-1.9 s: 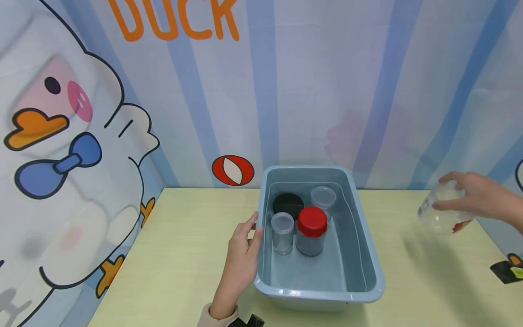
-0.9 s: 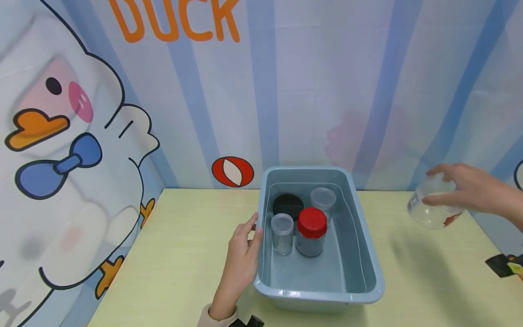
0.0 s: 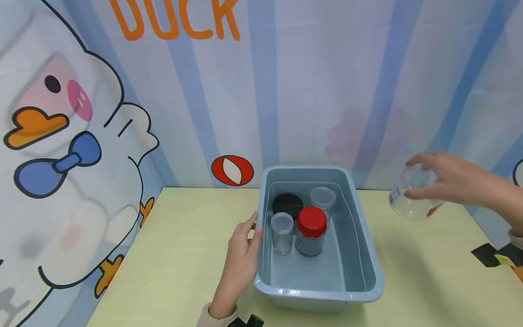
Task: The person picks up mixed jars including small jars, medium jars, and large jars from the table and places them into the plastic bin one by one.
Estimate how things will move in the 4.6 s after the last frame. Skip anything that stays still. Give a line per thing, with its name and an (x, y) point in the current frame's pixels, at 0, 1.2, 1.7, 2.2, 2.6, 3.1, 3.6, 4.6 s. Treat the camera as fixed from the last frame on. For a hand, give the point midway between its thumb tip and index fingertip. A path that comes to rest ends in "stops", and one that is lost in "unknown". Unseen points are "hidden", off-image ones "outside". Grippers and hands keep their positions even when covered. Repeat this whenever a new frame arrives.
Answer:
wide clear plastic jar with label: (416, 193) (397, 191) (380, 195) (360, 200) (350, 203) (340, 207) (328, 211) (307, 226)
right hand: (394, 178) (374, 177) (359, 182) (341, 189) (333, 192) (322, 196) (311, 200) (292, 215)

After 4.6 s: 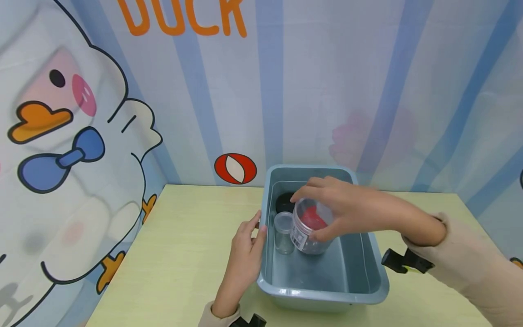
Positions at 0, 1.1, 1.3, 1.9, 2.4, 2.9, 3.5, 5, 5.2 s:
wide clear plastic jar with label: (312, 227) (299, 245) (296, 247) (293, 253) (292, 259) (291, 261) (290, 264) (289, 268) (290, 268)
right hand: (297, 216) (288, 236) (286, 239) (283, 247) (283, 252) (283, 256) (282, 260) (282, 266) (282, 266)

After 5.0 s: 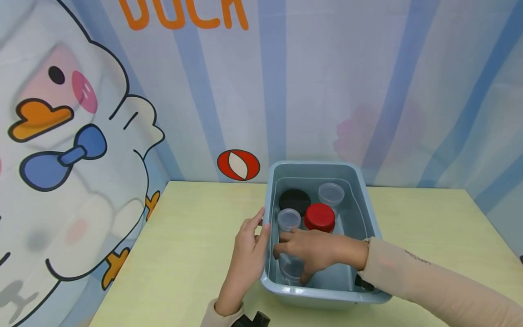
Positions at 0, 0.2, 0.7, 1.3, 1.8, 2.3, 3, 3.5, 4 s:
right hand: (285, 264) (285, 264) (286, 264) (286, 265) (286, 265) (287, 265) (282, 249) (286, 235) (298, 210)

